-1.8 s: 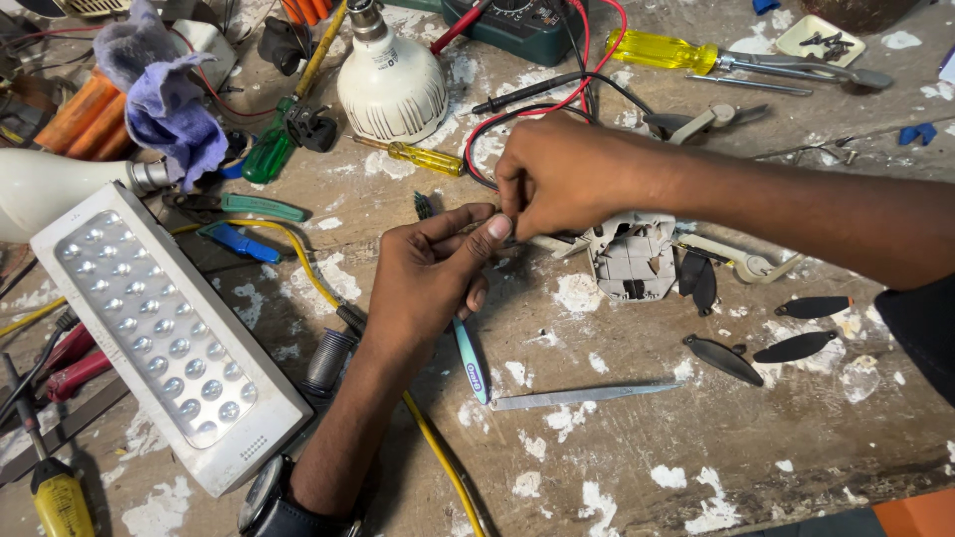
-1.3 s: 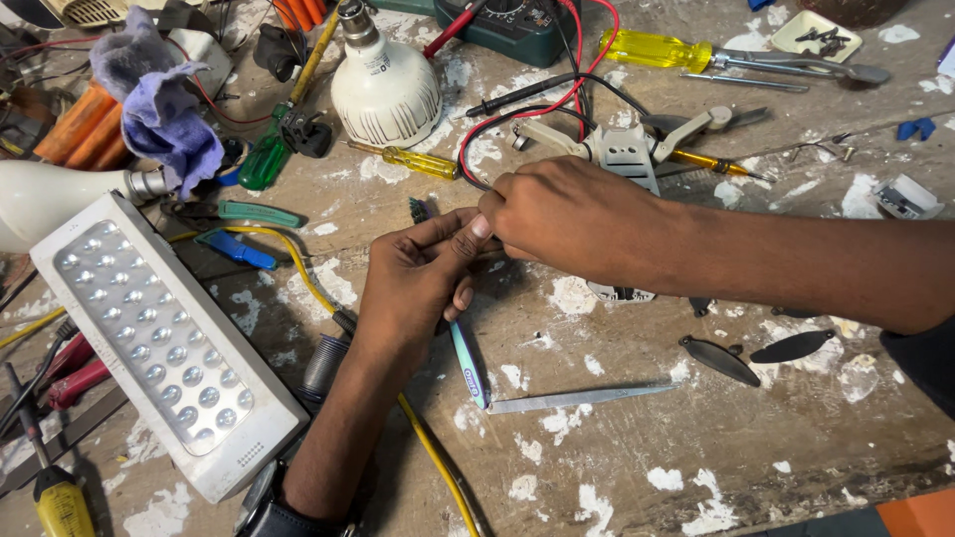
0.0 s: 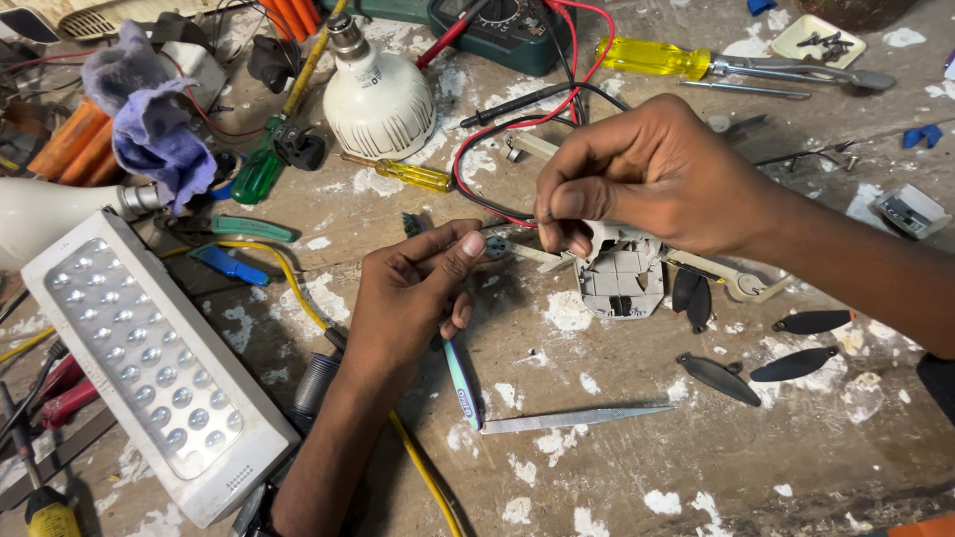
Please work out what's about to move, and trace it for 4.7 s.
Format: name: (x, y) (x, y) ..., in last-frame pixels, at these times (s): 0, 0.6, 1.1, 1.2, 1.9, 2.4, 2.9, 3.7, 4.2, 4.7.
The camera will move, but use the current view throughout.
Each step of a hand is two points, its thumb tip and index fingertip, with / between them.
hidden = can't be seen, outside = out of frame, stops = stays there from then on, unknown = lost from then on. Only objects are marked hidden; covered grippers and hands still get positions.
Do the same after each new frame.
orange precision screwdriver: (704, 172) (704, 172) (704, 172) (704, 172) (704, 172) (704, 172) (675, 166) (647, 161) (706, 123) (756, 113)
light grey drone body with folding arms: (618, 254) (620, 281) (620, 266) (621, 276) (616, 183) (622, 233) stops
purple and teal toothbrush: (451, 351) (451, 351) (451, 351) (451, 351) (446, 364) (405, 230) stops
tiny screw: hidden hidden hidden hidden hidden hidden hidden (629, 222) (598, 222) (563, 222)
left hand: (478, 244)/(484, 232) (479, 253)/(478, 228) (490, 241)/(499, 236) (484, 239)/(496, 236) (492, 254)/(493, 252) (485, 239)/(474, 201) (571, 216)/(574, 185) (624, 230)/(649, 238) (575, 220)/(589, 210) (544, 221)/(566, 213)
right hand: (561, 207)/(549, 219) (528, 235)/(503, 230) (536, 240)/(524, 220) (534, 257)/(523, 235) (527, 276)/(515, 257) (536, 234)/(524, 209) (596, 189)/(588, 183) (662, 175)/(668, 148) (738, 140)/(721, 87) (718, 142)/(731, 112)

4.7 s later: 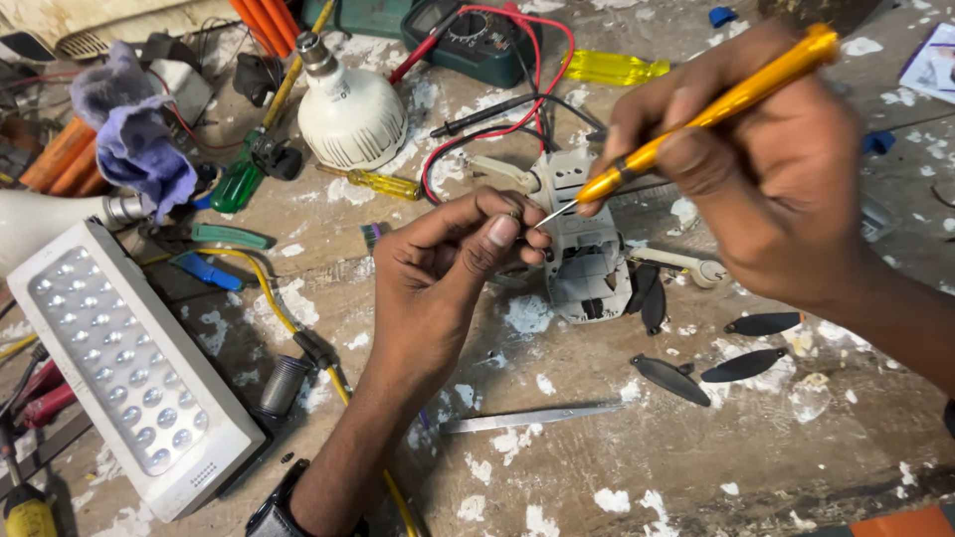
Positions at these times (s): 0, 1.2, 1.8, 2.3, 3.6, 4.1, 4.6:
orange precision screwdriver: (698, 122) (694, 160) (695, 166) (699, 191) (675, 198) (677, 180) (648, 176)
left hand: (509, 227)/(532, 219) (515, 240)/(529, 221) (511, 241)/(528, 220) (514, 241)/(530, 233) (500, 252)/(510, 223) (489, 244)/(509, 216) (489, 220)/(493, 200)
right hand: (662, 150)/(676, 121) (653, 179)/(673, 140) (648, 185)/(672, 147) (640, 210)/(663, 178) (623, 234)/(632, 202) (631, 207)/(635, 177) (619, 215)/(615, 184)

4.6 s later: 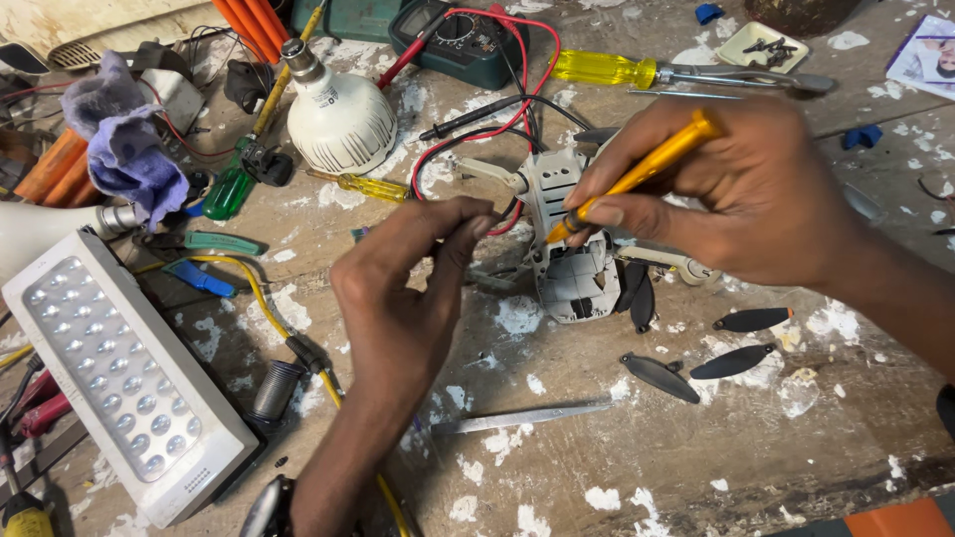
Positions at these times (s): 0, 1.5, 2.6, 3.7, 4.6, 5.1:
orange precision screwdriver: (636, 175) (496, 315) (461, 321) (507, 237) (514, 232) (501, 244)
light grey drone body with folding arms: (571, 242) (589, 213) (595, 212) (598, 278) (600, 269) (605, 274)
left hand: (478, 222)/(482, 202) (459, 285)/(466, 239) (455, 283)/(458, 252) (476, 291)/(468, 249) stops
right hand: (607, 213)/(603, 182) (517, 336)/(485, 307) (492, 325)/(477, 299) (516, 253)/(485, 231) (527, 248)/(486, 228) (515, 253)/(473, 241)

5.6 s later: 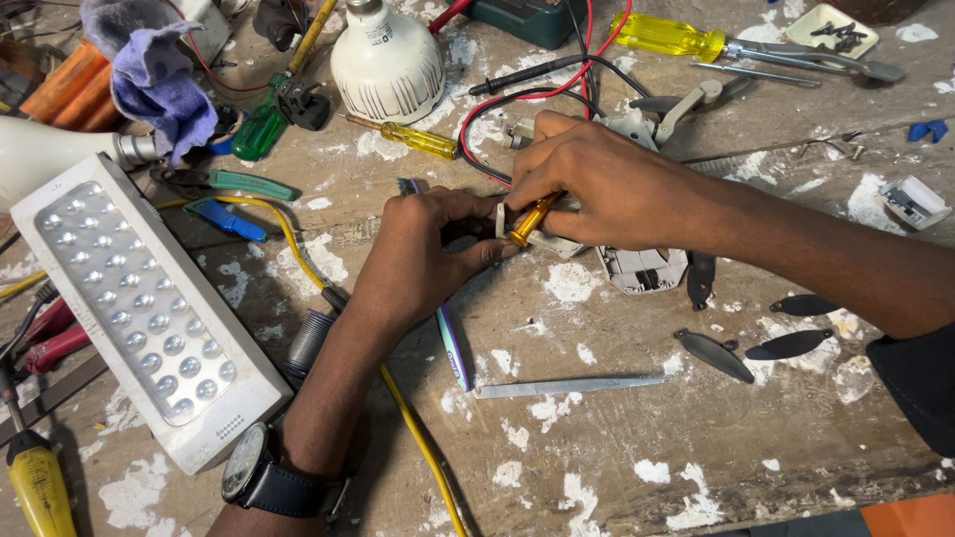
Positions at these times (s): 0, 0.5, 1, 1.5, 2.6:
orange precision screwdriver: (534, 216) (547, 209) (644, 104) (585, 236) (512, 251)
light grey drone body with folding arms: (639, 251) (638, 245) (636, 217) (643, 254) (651, 188)
left hand: (506, 255)/(498, 217) (509, 256)/(502, 215) (509, 261)/(497, 221) (511, 269)/(504, 225) (491, 271)/(495, 192)
right hand: (544, 221)/(507, 209) (551, 216)/(519, 200) (588, 142)/(572, 149) (594, 230)/(541, 221) (564, 239)/(536, 219)

